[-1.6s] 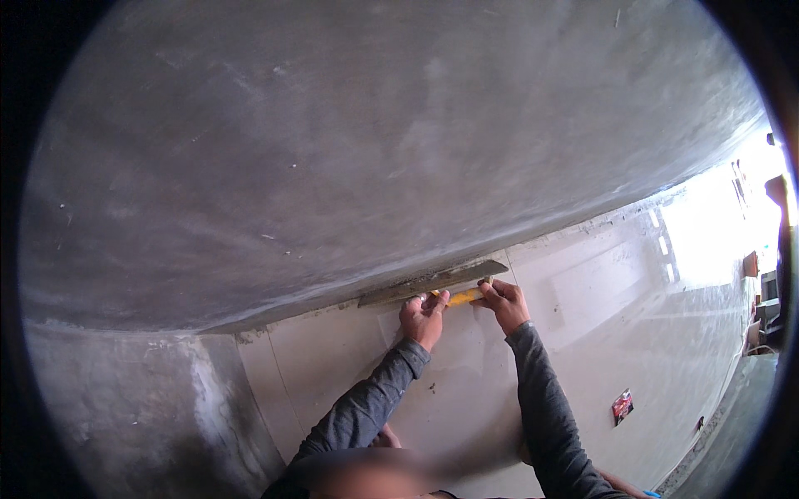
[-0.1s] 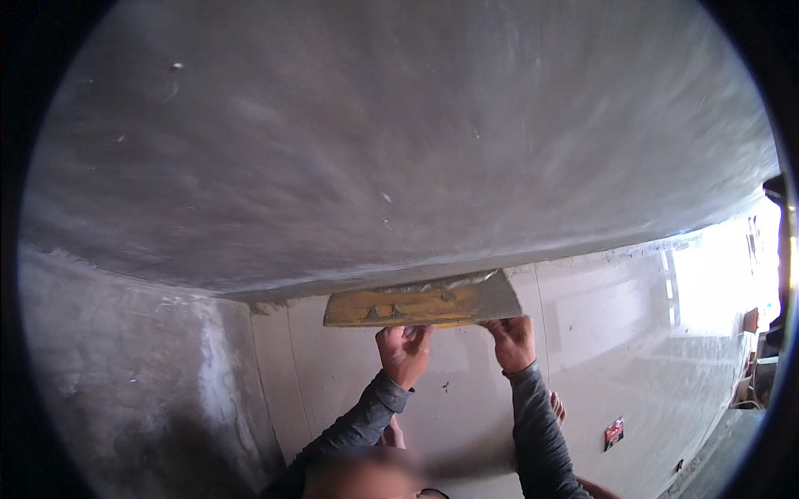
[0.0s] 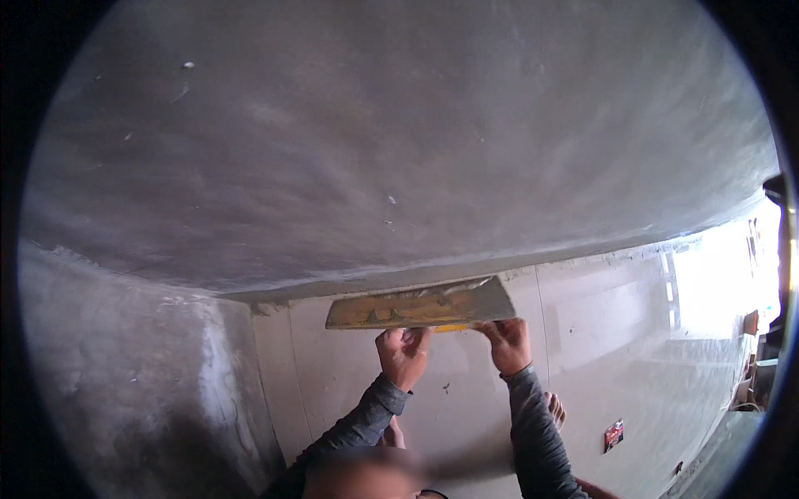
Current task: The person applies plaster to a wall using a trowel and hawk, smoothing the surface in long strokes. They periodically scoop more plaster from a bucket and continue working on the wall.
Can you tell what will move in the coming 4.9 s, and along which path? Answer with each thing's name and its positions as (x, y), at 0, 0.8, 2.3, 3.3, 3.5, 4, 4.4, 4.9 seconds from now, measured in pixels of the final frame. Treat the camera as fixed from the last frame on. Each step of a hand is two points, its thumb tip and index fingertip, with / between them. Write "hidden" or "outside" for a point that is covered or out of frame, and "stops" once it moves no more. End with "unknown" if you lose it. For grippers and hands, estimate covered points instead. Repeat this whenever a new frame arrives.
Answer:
long plastering trowel with yellow handle: (422, 308) (370, 293) (327, 312) (319, 308) (316, 307) (293, 303) (318, 317) (311, 300)
left hand: (429, 322)/(424, 327) (372, 304)/(372, 312) (325, 319)/(327, 331) (319, 312)/(314, 319) (320, 312)/(312, 319) (297, 313)/(291, 315) (319, 325)/(312, 332) (310, 303)/(300, 317)
right hand: (480, 318)/(474, 321) (422, 305)/(417, 305) (367, 323)/(380, 337) (357, 316)/(372, 330) (355, 317)/(370, 330) (347, 318)/(354, 329) (365, 336)/(369, 340) (355, 309)/(358, 312)

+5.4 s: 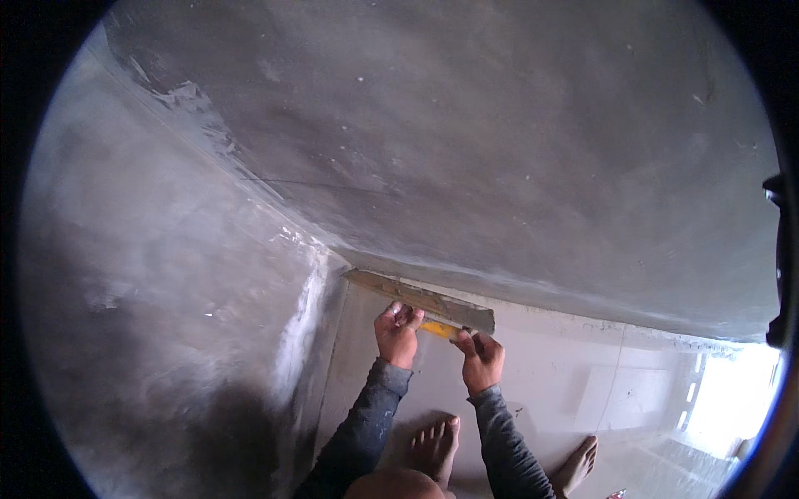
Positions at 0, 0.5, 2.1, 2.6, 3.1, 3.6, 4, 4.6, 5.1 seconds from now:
long plastering trowel with yellow handle: (423, 303) (427, 307) (615, 393) (604, 340) (605, 328) (614, 335) (616, 330) (610, 336) (619, 341)
left hand: (421, 309)/(406, 320) (430, 326)/(406, 335) (612, 420)/(616, 411) (602, 347)/(600, 345) (604, 334)/(602, 336) (611, 342)/(608, 343) (615, 335)/(613, 336) (607, 343)/(603, 346) (615, 349)/(611, 352)
right hand: (462, 334)/(465, 351) (478, 343)/(475, 343) (646, 425)/(642, 419) (632, 360)/(622, 363) (634, 342)/(623, 350) (644, 352)/(632, 360) (644, 343)/(634, 346) (639, 352)/(628, 357) (648, 358)/(638, 364)

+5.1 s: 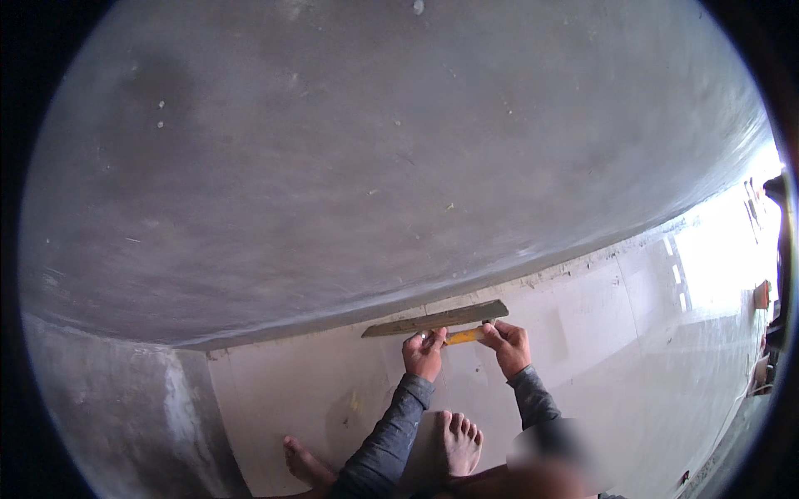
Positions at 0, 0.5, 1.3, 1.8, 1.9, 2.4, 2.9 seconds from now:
long plastering trowel with yellow handle: (438, 321) (438, 304) (482, 298) (492, 308) (488, 304) (503, 289) (484, 295)
left hand: (442, 329)/(442, 333) (445, 311)/(446, 316) (487, 301)/(487, 303) (495, 314)/(495, 316) (493, 309)/(493, 312) (507, 301)/(504, 297) (488, 299)/(488, 303)
right hand: (486, 323)/(481, 333) (488, 304)/(480, 314) (526, 295)/(517, 300) (541, 305)/(531, 312) (536, 302)/(527, 309) (554, 288)/(543, 296) (527, 293)/(518, 300)

